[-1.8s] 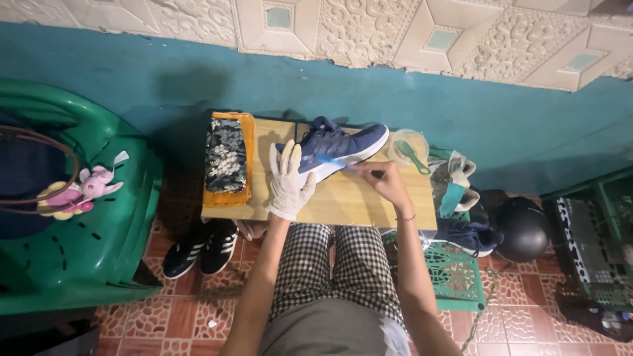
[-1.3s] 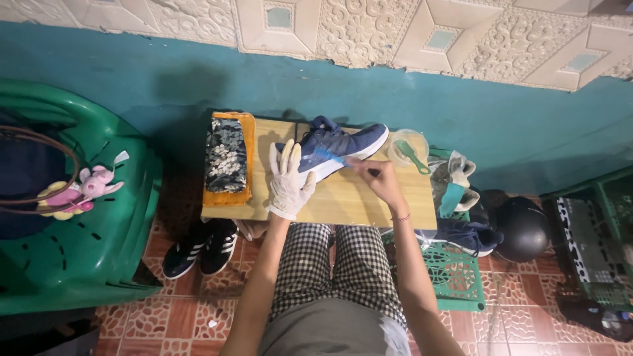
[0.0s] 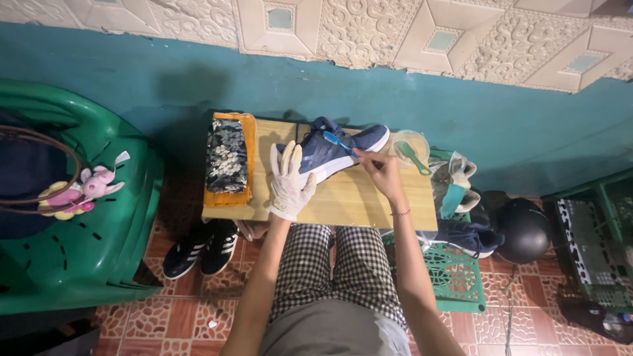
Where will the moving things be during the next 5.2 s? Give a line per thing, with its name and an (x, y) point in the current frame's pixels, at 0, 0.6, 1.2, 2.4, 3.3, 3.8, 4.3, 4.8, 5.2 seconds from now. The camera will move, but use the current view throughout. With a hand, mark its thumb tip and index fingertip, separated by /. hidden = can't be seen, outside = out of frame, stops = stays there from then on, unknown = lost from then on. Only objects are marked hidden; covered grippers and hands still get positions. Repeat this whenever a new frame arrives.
blue toothbrush: (345, 146) (339, 145) (334, 164) (338, 161) (319, 171) (320, 170) (333, 170) (347, 157) (360, 149)
right hand: (358, 159)/(351, 153) (354, 158)/(348, 151) (347, 173)/(341, 165) (355, 167)/(347, 161) (333, 172)/(327, 169) (338, 171)/(330, 168) (348, 177)/(341, 170) (360, 169)/(355, 163) (373, 165)/(367, 163)

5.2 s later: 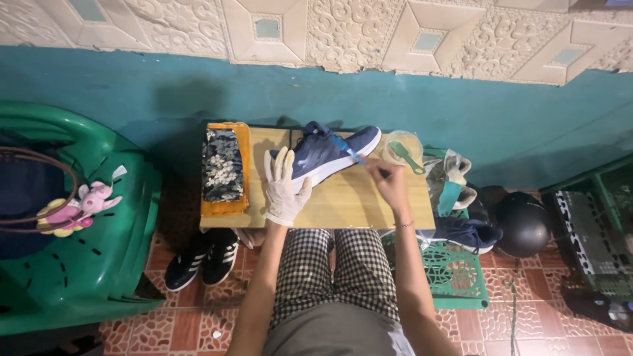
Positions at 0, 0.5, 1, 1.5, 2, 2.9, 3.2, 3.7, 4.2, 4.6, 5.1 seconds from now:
blue toothbrush: (351, 152) (406, 154) (403, 150) (363, 154) (344, 160) (347, 156) (348, 155) (344, 164) (348, 152) (348, 151) (350, 147)
right hand: (365, 167)/(359, 165) (415, 158)/(412, 156) (412, 154)/(409, 154) (380, 166)/(374, 157) (365, 170)/(356, 161) (363, 166)/(354, 157) (366, 166)/(357, 156) (364, 169)/(355, 161) (365, 163)/(357, 153) (366, 160)/(358, 151) (365, 155)/(359, 148)

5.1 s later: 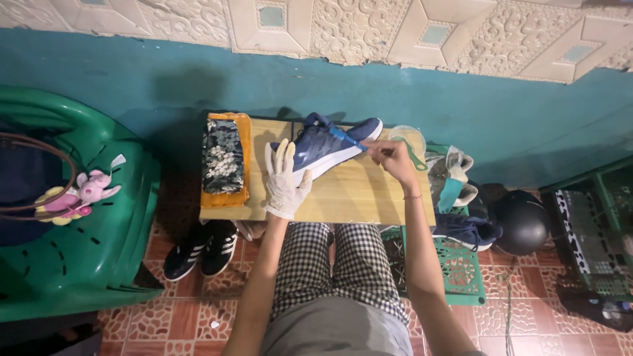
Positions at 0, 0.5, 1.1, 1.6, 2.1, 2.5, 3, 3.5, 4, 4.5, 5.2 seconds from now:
navy sneaker with white sole: (326, 145) (326, 145) (326, 145) (326, 147) (328, 154) (331, 167) (331, 164) stops
blue toothbrush: (353, 141) (359, 152) (355, 154) (347, 147) (348, 158) (345, 164) (331, 168) (331, 163) (326, 168) (339, 157) (333, 158)
left hand: (307, 173)/(292, 144) (307, 174)/(292, 144) (306, 173)/(292, 144) (319, 179)/(292, 147) (308, 182)/(296, 139) (303, 189)/(307, 146) (298, 185)/(296, 147) (306, 183)/(296, 145) (318, 181)/(295, 145) stops
right hand: (368, 151)/(362, 143) (379, 158)/(370, 151) (374, 160)/(367, 152) (360, 158)/(358, 150) (363, 174)/(360, 164) (358, 177)/(354, 164) (347, 184)/(339, 176) (348, 181)/(339, 179) (345, 185)/(336, 183) (350, 181)/(343, 171) (347, 182)/(338, 172)

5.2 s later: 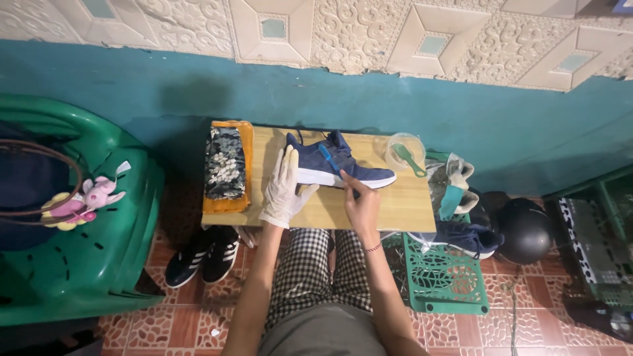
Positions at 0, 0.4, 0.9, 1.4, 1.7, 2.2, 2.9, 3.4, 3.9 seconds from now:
left hand: (319, 185)/(296, 150) (313, 182)/(295, 150) (313, 181)/(295, 150) (311, 180)/(293, 149) (300, 176)/(295, 149) (299, 177)/(298, 149) (298, 171)/(298, 148) stops

